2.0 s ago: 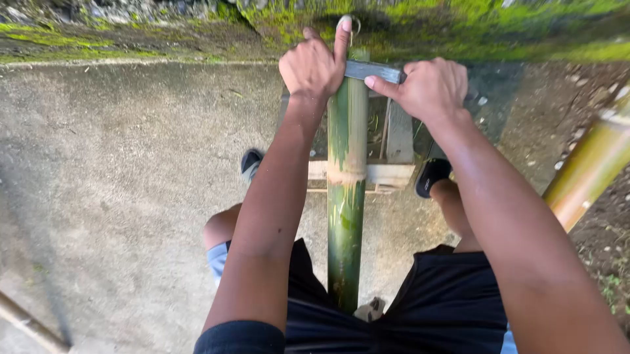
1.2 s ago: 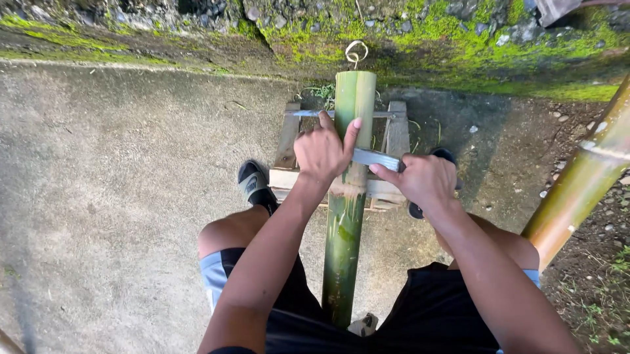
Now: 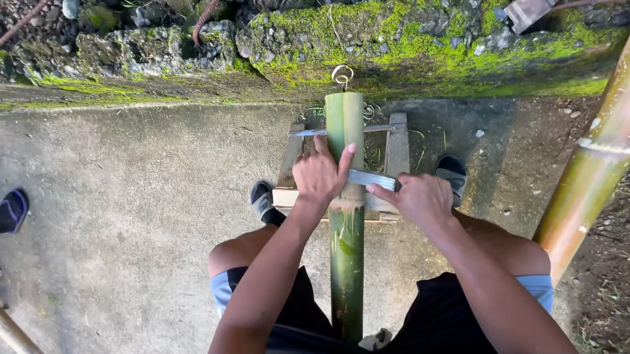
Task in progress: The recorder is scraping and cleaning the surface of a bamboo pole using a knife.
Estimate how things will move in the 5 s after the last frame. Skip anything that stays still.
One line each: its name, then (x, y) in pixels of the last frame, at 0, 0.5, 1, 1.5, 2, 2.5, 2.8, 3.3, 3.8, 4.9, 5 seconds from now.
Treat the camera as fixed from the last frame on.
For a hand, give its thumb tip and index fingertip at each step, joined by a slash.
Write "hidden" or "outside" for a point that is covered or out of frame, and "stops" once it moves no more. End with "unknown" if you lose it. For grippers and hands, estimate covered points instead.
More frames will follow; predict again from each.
steel knife with dark handle: (382, 182) (380, 163) (379, 146) (377, 140) (382, 113) (405, 215) (399, 255) (432, 276) (434, 243) (406, 225) (402, 223)
left hand: (352, 146)/(313, 136) (351, 127)/(308, 117) (350, 112)/(307, 101) (355, 94)/(314, 97) (352, 67)/(296, 62) (327, 212)/(318, 201) (328, 206)/(325, 197) (335, 205)/(334, 200) (340, 196)/(339, 201) (309, 180)/(318, 185) (310, 184)/(316, 180)
right hand: (370, 192)/(404, 198) (367, 174)/(404, 183) (365, 164)/(404, 174) (363, 148)/(397, 159) (367, 121)/(402, 135) (402, 214)/(410, 242) (401, 244)/(407, 275) (419, 289)/(428, 311) (425, 274)/(436, 295) (405, 235)/(431, 248) (399, 234)/(428, 249)

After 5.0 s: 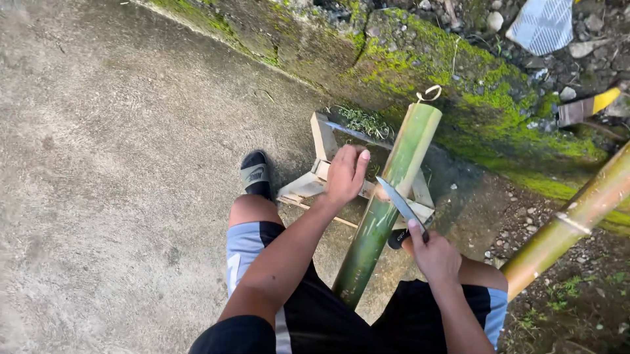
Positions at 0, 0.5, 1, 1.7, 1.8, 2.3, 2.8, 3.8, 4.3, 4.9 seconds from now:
steel knife with dark handle: (411, 216) (415, 217) (417, 208) (415, 213) (415, 211) (413, 207) (416, 202) (430, 148) (428, 138) (425, 170)
left hand: (365, 153)/(362, 153) (404, 175)/(392, 158) (402, 166)/(389, 148) (395, 171)/(383, 148) (396, 175)/(383, 150) (400, 165)/(388, 144) (406, 158)/(394, 136) (419, 98)/(396, 99) unknown
right hand: (411, 223)/(421, 243) (403, 220)/(424, 238) (403, 212)/(425, 228) (400, 215)/(423, 226) (399, 216)/(423, 230) (395, 211)/(419, 226) (396, 206)/(420, 222) (412, 149)/(435, 169) (413, 140)/(434, 160) (412, 176)/(436, 198)

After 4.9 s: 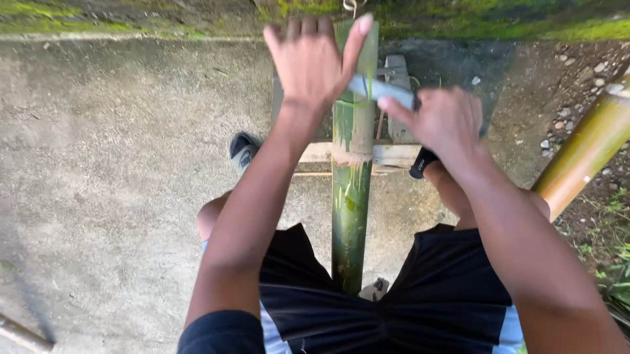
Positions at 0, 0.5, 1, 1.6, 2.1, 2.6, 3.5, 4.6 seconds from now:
steel knife with dark handle: (400, 96) (435, 179) (404, 175) (404, 160) (405, 121) (407, 108) (408, 113) (411, 115)
left hand: (363, 30)/(324, 33) (283, 164)/(280, 145) (364, 117)/(349, 93) (359, 98)/(343, 73) (355, 48)/(340, 26) (352, 32)/(338, 22) (356, 37)/(337, 18) (355, 34)/(337, 23)
right hand: (382, 112)/(426, 129) (458, 165)/(442, 213) (386, 181)/(422, 192) (385, 169)/(424, 183) (386, 132)/(427, 149) (387, 120)/(430, 139) (392, 122)/(433, 142) (395, 123)/(435, 143)

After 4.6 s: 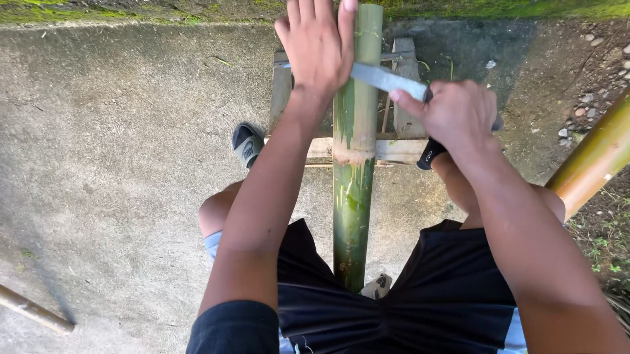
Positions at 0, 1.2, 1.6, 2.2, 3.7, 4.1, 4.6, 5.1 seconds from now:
steel knife with dark handle: (411, 88) (403, 43) (404, 41) (407, 40) (419, 60) (428, 175) (417, 250) (436, 214)
right hand: (395, 99)/(438, 119) (387, 57)/(431, 75) (385, 54)/(431, 76) (389, 49)/(432, 80) (431, 60)/(422, 110) (442, 149)/(435, 192) (420, 235)/(427, 271) (425, 236)/(444, 247)

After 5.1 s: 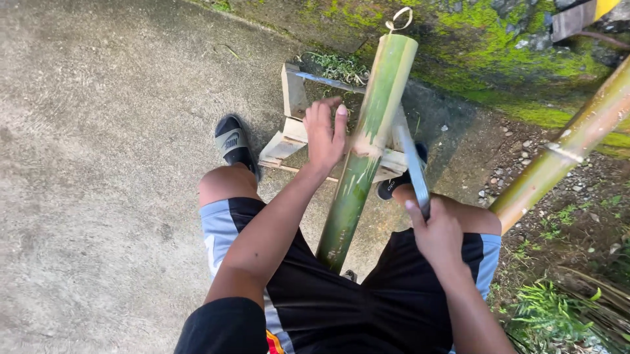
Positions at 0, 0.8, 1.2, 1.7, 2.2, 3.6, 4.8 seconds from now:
steel knife with dark handle: (420, 189) (401, 159) (402, 157) (402, 156) (406, 147) (406, 145) (416, 88)
left hand: (343, 110)/(339, 101) (378, 112)/(369, 90) (377, 110)/(370, 88) (379, 108)/(371, 88) (380, 99)/(374, 83) (384, 93)/(377, 78) unknown
right hand: (411, 204)/(420, 218) (385, 169)/(420, 180) (383, 166)/(419, 177) (382, 165)/(418, 175) (385, 155)/(416, 161) (384, 152)/(413, 158) (399, 100)/(432, 112)

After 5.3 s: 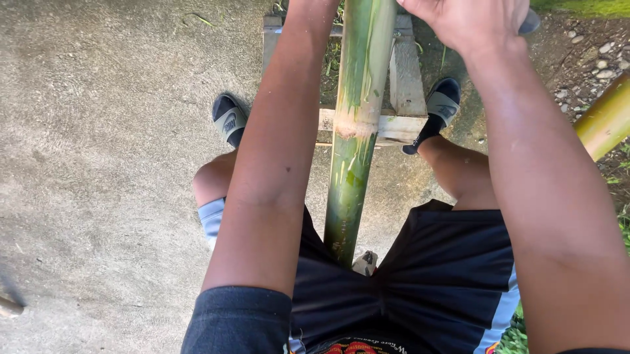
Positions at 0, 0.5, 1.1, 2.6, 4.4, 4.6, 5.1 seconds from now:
steel knife with dark handle: (432, 41) (453, 50) (414, 130) (420, 48) hidden (442, 102) (439, 151)

